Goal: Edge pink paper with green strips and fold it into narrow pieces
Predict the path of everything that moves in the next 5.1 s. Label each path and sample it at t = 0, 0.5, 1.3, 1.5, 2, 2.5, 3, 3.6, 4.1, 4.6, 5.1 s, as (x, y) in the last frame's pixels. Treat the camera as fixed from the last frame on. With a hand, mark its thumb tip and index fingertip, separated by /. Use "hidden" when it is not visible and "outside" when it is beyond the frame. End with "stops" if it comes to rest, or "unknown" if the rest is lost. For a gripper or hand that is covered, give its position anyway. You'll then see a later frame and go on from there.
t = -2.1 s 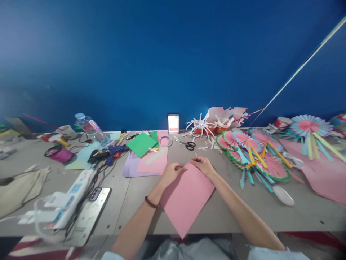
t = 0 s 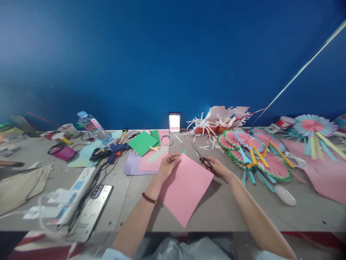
pink paper sheet with green edges: (186, 187) (184, 184) (185, 185) (184, 185) (184, 187) (184, 188) (184, 188) (184, 189) (184, 189) (183, 186) (179, 153)
black-handled scissors: (203, 160) (201, 164) (199, 163) (199, 163) (198, 164) (198, 164) (199, 164) (198, 164) (197, 164) (209, 153) (210, 153)
left hand: (181, 160)/(180, 156) (179, 159)/(178, 154) (181, 159)/(179, 156) (180, 159)/(179, 156) (182, 161)/(181, 157) (182, 162)/(182, 158) (182, 161)/(182, 158) (182, 161)/(182, 158) (182, 161)/(182, 158) (180, 159)/(179, 155) (191, 181)/(200, 183)
right hand: (202, 162)/(200, 162) (198, 170)/(198, 169) (197, 169)/(196, 168) (198, 167)/(197, 168) (197, 166)/(196, 167) (197, 166)/(196, 168) (197, 166)/(195, 168) (197, 166)/(196, 168) (196, 165)/(196, 167) (208, 153)/(210, 155) (209, 153)/(211, 156)

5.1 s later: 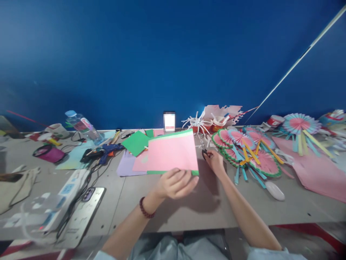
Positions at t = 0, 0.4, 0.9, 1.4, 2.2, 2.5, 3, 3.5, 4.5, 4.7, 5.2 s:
pink paper sheet with green edges: (173, 153) (175, 165) (170, 159) (167, 155) (168, 153) (168, 153) (169, 156) (180, 163) (185, 163) stops
pale green paper strip: (145, 160) (145, 160) (145, 160) (145, 160) (145, 160) (145, 160) (145, 160) (145, 160) (145, 160) (145, 160) (155, 152)
left hand: (185, 181)/(193, 182) (193, 179)/(197, 177) (177, 162)/(179, 162) (167, 155)/(166, 155) (170, 157)/(168, 158) (169, 157)/(168, 157) (175, 160)/(174, 161) (197, 187)/(197, 180) (151, 156)/(149, 154) (150, 157)/(150, 153) (151, 156)/(151, 158)
right hand: (203, 152)/(205, 155) (203, 153)/(205, 156) (202, 155)/(206, 156) (205, 155)/(206, 157) (207, 154)/(205, 153) (195, 160)/(191, 153) (191, 162)/(189, 154) (202, 154)/(201, 148) (197, 158)/(194, 155) stops

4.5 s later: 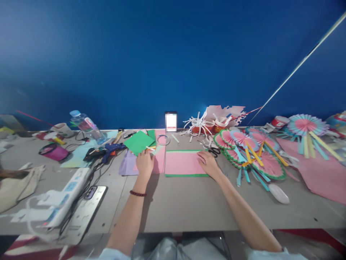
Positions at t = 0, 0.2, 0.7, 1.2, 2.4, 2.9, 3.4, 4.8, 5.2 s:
black-handled scissors: (211, 150) (211, 150) (211, 150) (211, 150) (211, 150) (211, 150) (211, 150) (204, 159) (188, 168)
pale green paper strip: (155, 153) (155, 153) (156, 152) (156, 152) (169, 153) (183, 164) (180, 161) (169, 154) (164, 150)
left hand: (153, 155)/(151, 153) (151, 156)/(152, 153) (152, 156)/(152, 157) (155, 155)/(155, 153) (165, 156)/(167, 158) (183, 164)/(179, 165) (181, 163)/(178, 164) (170, 155)/(169, 158) (166, 152)/(164, 156)
right hand: (199, 158)/(196, 155) (199, 158)/(196, 156) (199, 158)/(196, 157) (199, 158)/(196, 157) (199, 158)/(196, 157) (186, 164)/(185, 165) (201, 156)/(198, 156) (201, 155)/(202, 159) (187, 172)/(190, 172)

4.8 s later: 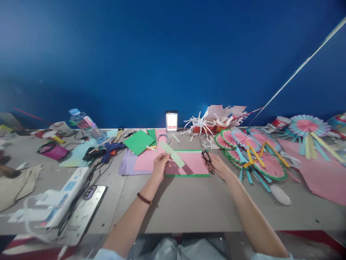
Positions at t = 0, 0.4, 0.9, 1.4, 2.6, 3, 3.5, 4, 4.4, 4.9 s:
black-handled scissors: (207, 160) (190, 169) stops
right hand: (202, 155)/(203, 159) (188, 172)/(190, 172) stops

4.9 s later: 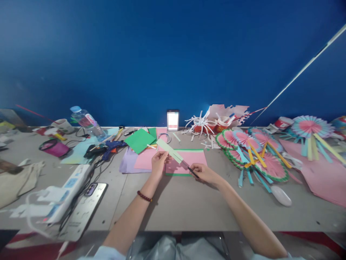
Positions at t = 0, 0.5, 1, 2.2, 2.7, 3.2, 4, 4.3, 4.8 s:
pale green paper strip: (170, 151) (171, 152) (173, 154) (175, 155) (175, 156) (175, 156) (176, 157) stops

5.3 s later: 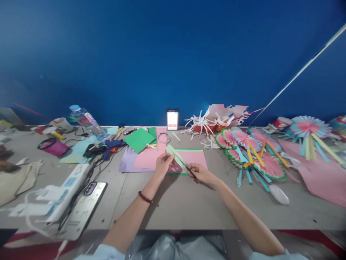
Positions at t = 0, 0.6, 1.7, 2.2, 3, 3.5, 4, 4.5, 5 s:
black-handled scissors: (189, 170) (188, 170) (188, 169) (188, 169) (188, 169) (188, 169) (192, 161) (205, 153) (202, 154)
right hand: (186, 173)/(189, 174) (186, 174)/(190, 175) (184, 173)/(189, 174) (184, 172)/(188, 174) (184, 173)/(189, 174) (184, 172)/(189, 174) (188, 163)/(192, 166) (206, 157)/(207, 157) (206, 156)/(207, 158)

